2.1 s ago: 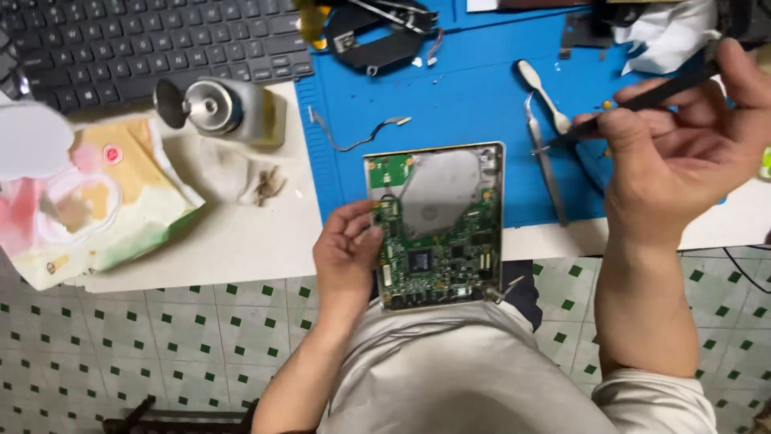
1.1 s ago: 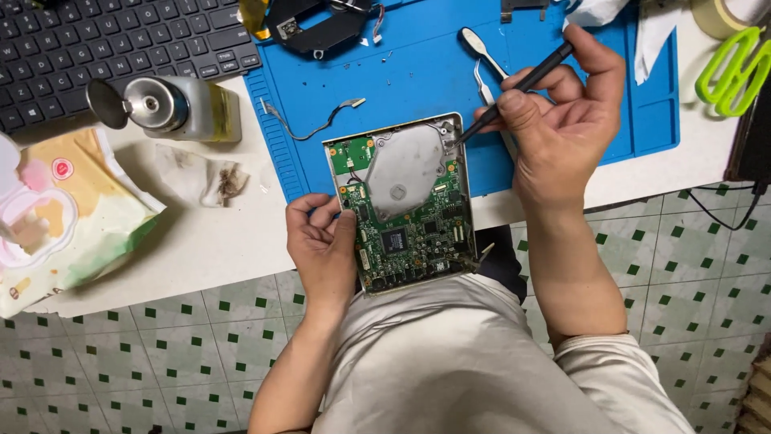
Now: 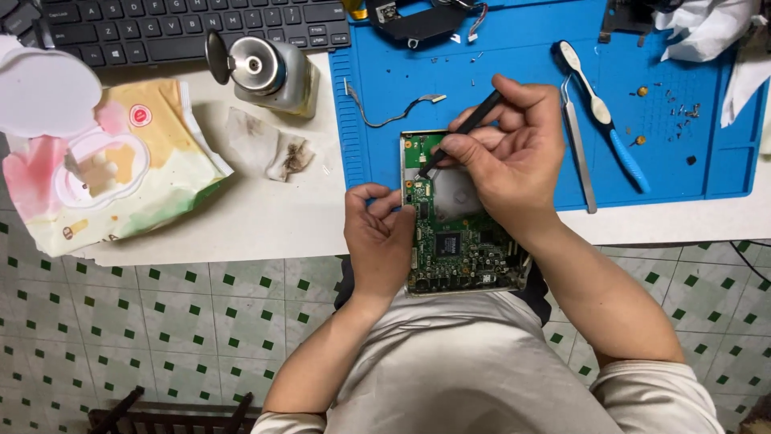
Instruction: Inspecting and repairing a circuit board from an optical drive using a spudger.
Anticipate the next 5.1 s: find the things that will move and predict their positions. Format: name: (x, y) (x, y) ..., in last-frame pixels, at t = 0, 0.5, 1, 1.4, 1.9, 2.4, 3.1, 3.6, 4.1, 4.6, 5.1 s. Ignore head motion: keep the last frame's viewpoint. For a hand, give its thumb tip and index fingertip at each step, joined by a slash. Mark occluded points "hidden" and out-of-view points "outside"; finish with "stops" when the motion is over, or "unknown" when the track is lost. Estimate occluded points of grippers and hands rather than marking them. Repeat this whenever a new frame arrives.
left hand: (409, 209)/(387, 199) (410, 211)/(389, 197) (409, 211)/(390, 197) (409, 211)/(390, 196) (410, 211)/(389, 197) (410, 210)/(389, 196) (410, 210)/(389, 198) (409, 210)/(390, 198) (409, 211)/(390, 199) (409, 210)/(390, 198) (409, 210)/(394, 184)

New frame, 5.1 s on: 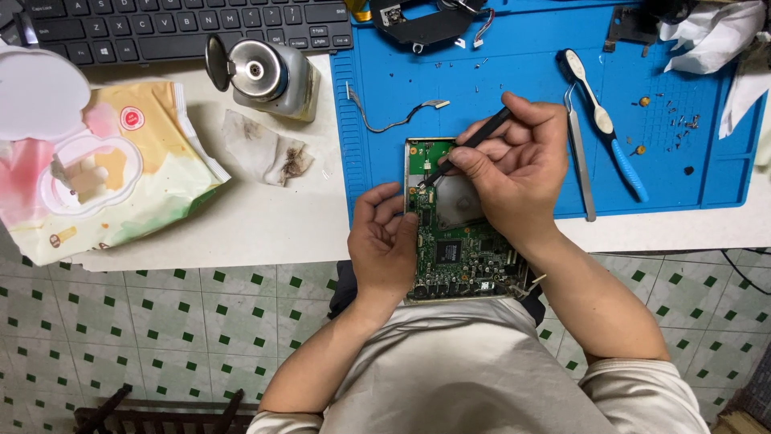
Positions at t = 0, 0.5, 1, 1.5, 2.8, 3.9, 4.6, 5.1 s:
black spudger tool: (466, 146) (464, 143) (462, 142) (462, 142) (462, 160) (442, 195) (417, 200) (417, 199)
right hand: (458, 152)/(505, 105) (455, 150)/(501, 102) (451, 148)/(497, 98) (453, 147)/(498, 100) (449, 169)/(505, 129) (431, 205)/(463, 188) (407, 207)/(404, 197) (406, 204)/(409, 193)

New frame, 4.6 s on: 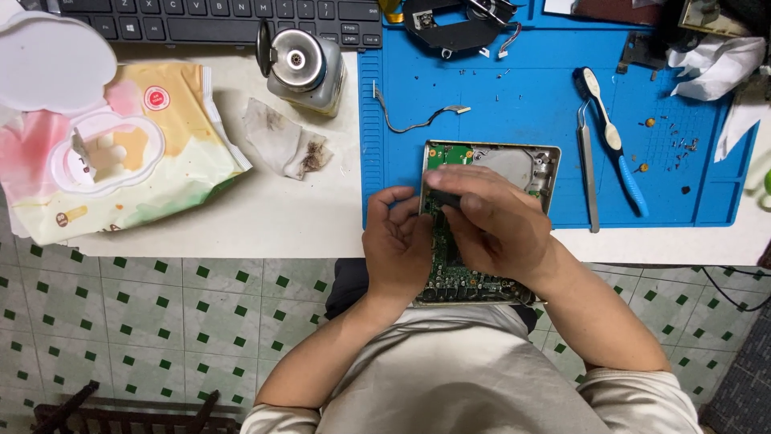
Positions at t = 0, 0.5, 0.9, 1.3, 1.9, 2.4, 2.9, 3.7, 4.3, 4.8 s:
black spudger tool: (452, 199) (450, 198) (455, 192) (454, 190) (457, 193) (448, 198) (456, 183) (446, 198) (444, 187) (448, 195)
right hand: (435, 205)/(448, 194) (433, 203)/(449, 191) (444, 199)/(477, 184) (437, 204)/(470, 183) (445, 205)/(477, 184) (438, 207)/(453, 197) (439, 207)/(478, 171) (430, 204)/(450, 195) (431, 206)/(454, 186) (440, 198)/(452, 186)

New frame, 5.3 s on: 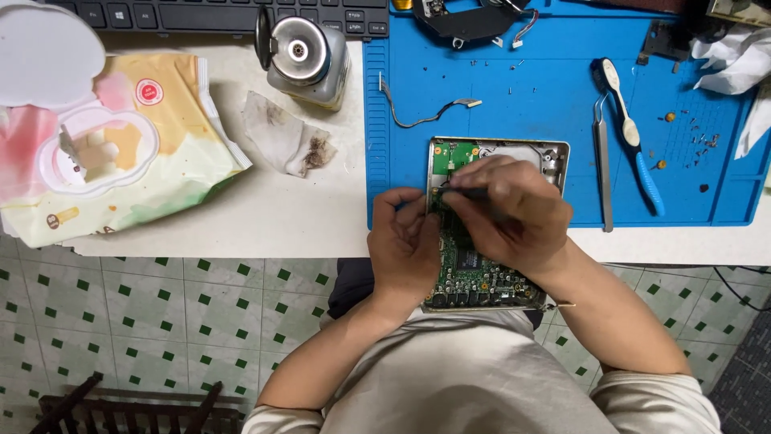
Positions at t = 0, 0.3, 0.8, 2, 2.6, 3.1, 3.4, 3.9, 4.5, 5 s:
black spudger tool: (469, 192) (461, 199) (457, 190) (464, 186) (459, 191) (462, 193) (504, 180) (509, 194) hidden hidden
left hand: (429, 217)/(420, 195) (430, 217)/(421, 195) (429, 217)/(420, 195) (432, 217)/(422, 195) (431, 217)/(420, 194) (430, 217)/(420, 195) (431, 221)/(419, 201) (427, 223)/(436, 190) stops
right hand: (453, 199)/(492, 187) (451, 203)/(467, 193) (447, 203)/(461, 187) (446, 200)/(478, 180) (441, 198)/(463, 179) (443, 200)/(481, 182) (481, 186)/(557, 165) (496, 209)/(484, 179) (472, 236)/(471, 188) (472, 237)/(470, 189)

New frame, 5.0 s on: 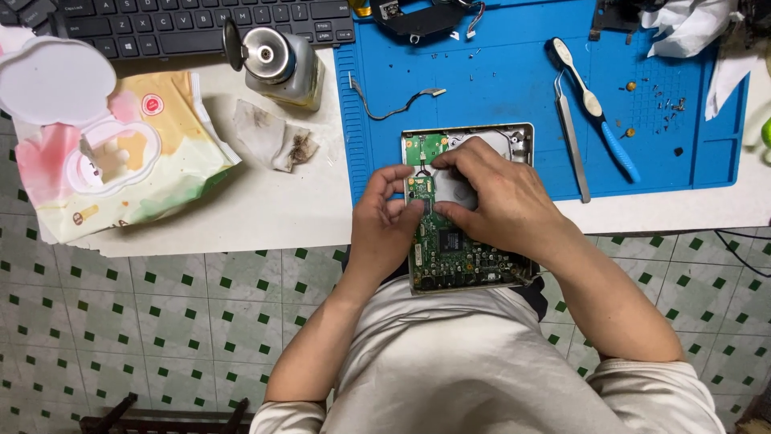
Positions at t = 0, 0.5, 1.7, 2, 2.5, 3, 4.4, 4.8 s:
open optical drive with green circuit board: (469, 209) (469, 208) (469, 182) stops
black spudger tool: hidden hidden (591, 118) (578, 118) (564, 135) (559, 129) (516, 143) (560, 124)
left hand: (414, 205)/(410, 172) (415, 200)/(397, 180) (456, 147)/(470, 122) (456, 141)/(468, 141) (460, 146)/(470, 141) stops
right hand: (445, 210)/(438, 165) (463, 198)/(450, 159) (589, 117)/(662, 81) (580, 123)/(642, 71) (553, 142)/(644, 108) (544, 131)/(629, 116) (503, 142)/(508, 142) (563, 127)/(542, 89)

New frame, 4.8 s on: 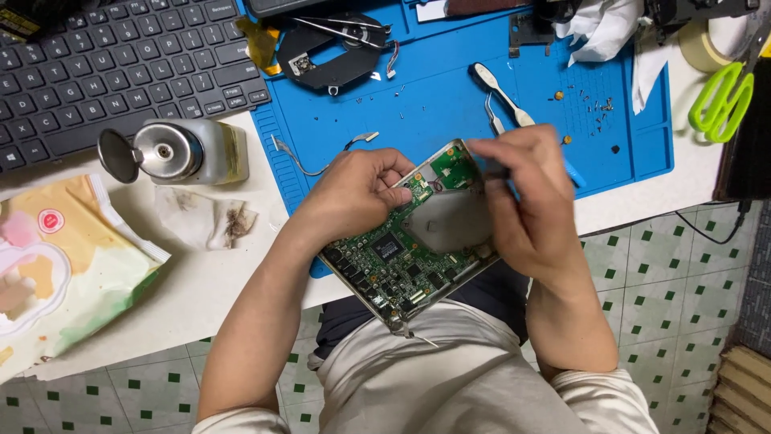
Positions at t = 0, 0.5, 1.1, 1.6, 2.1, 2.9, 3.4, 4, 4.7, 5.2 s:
black spudger tool: (496, 175) (477, 174) (467, 175) (463, 178) (445, 180) (451, 176) (454, 174) (459, 160) (484, 181) hidden
right hand: (500, 175)/(471, 143) (460, 188)/(529, 154) (448, 187)/(509, 156) (444, 186)/(506, 162) (434, 190)/(463, 178) (438, 184)/(478, 163) (437, 182)/(482, 165) (441, 171)/(488, 137) (465, 176)/(455, 156) (438, 178)/(440, 176)

